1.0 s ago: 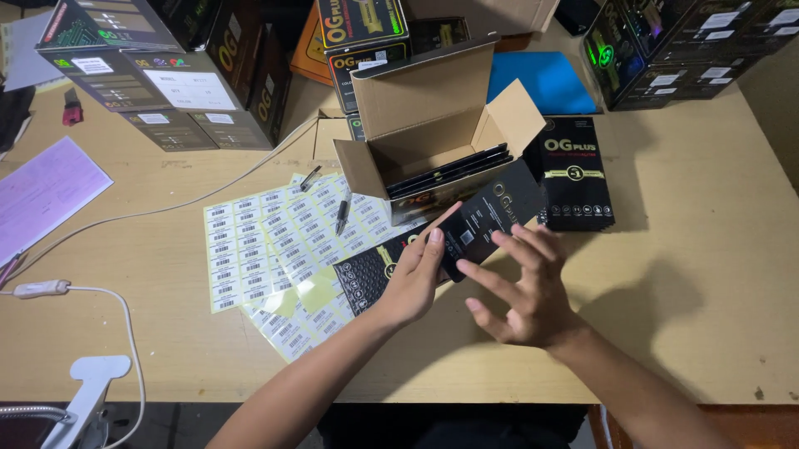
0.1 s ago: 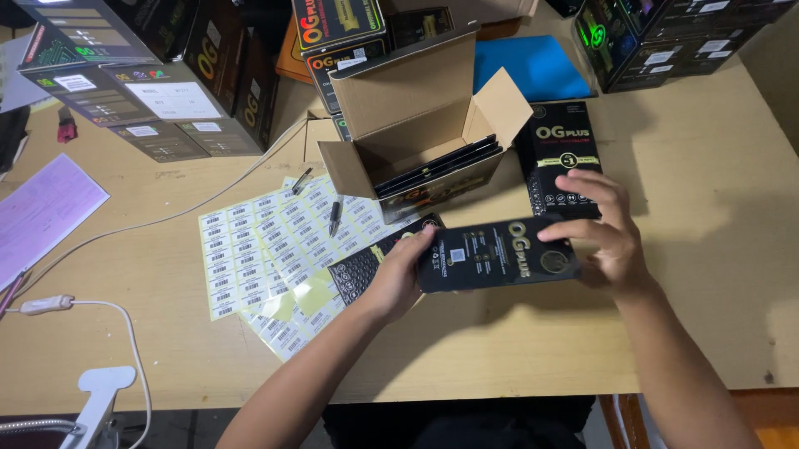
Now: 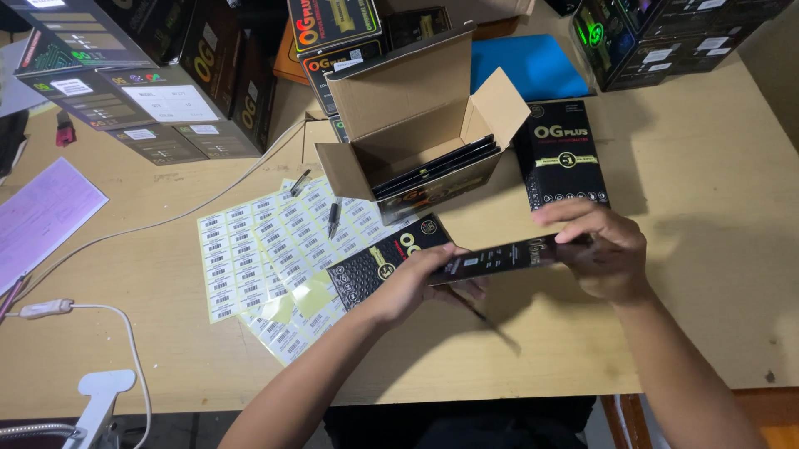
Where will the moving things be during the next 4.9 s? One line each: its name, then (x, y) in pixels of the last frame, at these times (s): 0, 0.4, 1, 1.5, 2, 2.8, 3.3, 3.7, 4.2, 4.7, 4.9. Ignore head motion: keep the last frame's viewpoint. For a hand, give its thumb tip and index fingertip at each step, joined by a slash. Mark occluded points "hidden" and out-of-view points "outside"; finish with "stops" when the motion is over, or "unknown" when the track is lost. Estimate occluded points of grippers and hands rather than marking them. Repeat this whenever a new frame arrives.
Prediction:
phone display panel with flex cable: (512, 257) (510, 261) (487, 204) (485, 208) (484, 208) (581, 147) (533, 166) (530, 168) (490, 208) (326, 140) (323, 144)
black OG Plus bubble sleeve: (387, 262) (387, 262) (387, 262) (387, 262) (387, 262) (387, 262) (387, 262) (387, 262) (387, 262) (395, 271) (401, 273)
barcode sticker sheet: (320, 238) (320, 238) (320, 238) (320, 238) (320, 238) (320, 238) (320, 238) (320, 238) (320, 238) (320, 238) (316, 260)
left hand: (453, 247)/(477, 258) (477, 268)/(475, 297) (486, 281)/(479, 284) (476, 271)/(484, 297) (487, 283)/(484, 287) (500, 311)/(508, 273) (509, 336)/(520, 325) (507, 336)/(515, 327) (451, 261)/(451, 234) (307, 168)/(317, 150) (302, 175)/(313, 162)
right hand: (550, 256)/(554, 244) (522, 233)/(531, 251) (508, 253)/(500, 250) (511, 242)/(497, 238) (503, 250)/(495, 246) (589, 199)/(579, 189) (552, 210)/(547, 199) (547, 214)/(542, 203) (499, 271)/(497, 259) (366, 317)/(345, 277) (356, 301)/(346, 274)

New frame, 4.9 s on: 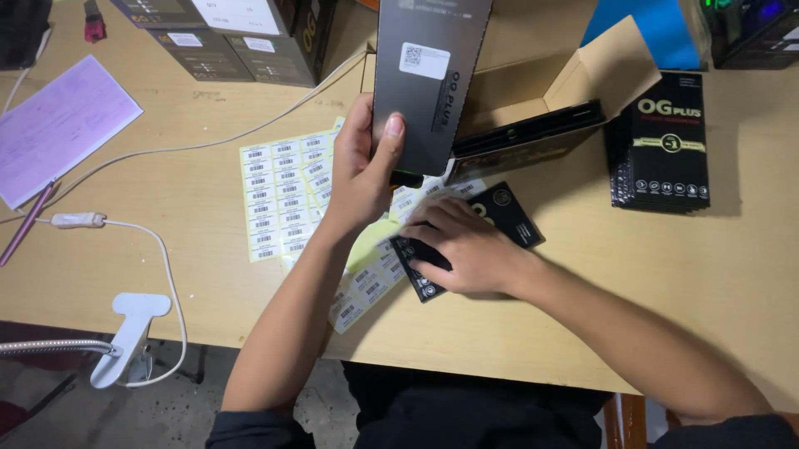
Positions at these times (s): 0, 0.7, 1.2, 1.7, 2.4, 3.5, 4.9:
phone display panel with flex cable: (424, 77) (422, 76) (419, 81) (401, 73) (401, 73) (424, 88) (433, 89)
left hand: (394, 112)/(405, 99) (390, 123)/(402, 107) (396, 120)/(408, 107) (377, 119)/(387, 109) (375, 120)/(385, 111) (397, 133)/(406, 121) (405, 133)/(411, 127)
right hand: (412, 262)/(404, 232) (388, 242)/(410, 213) (390, 244)/(403, 212) (392, 241)/(403, 232) (399, 237)/(406, 231) (399, 239)/(406, 232) (400, 245)/(408, 241)

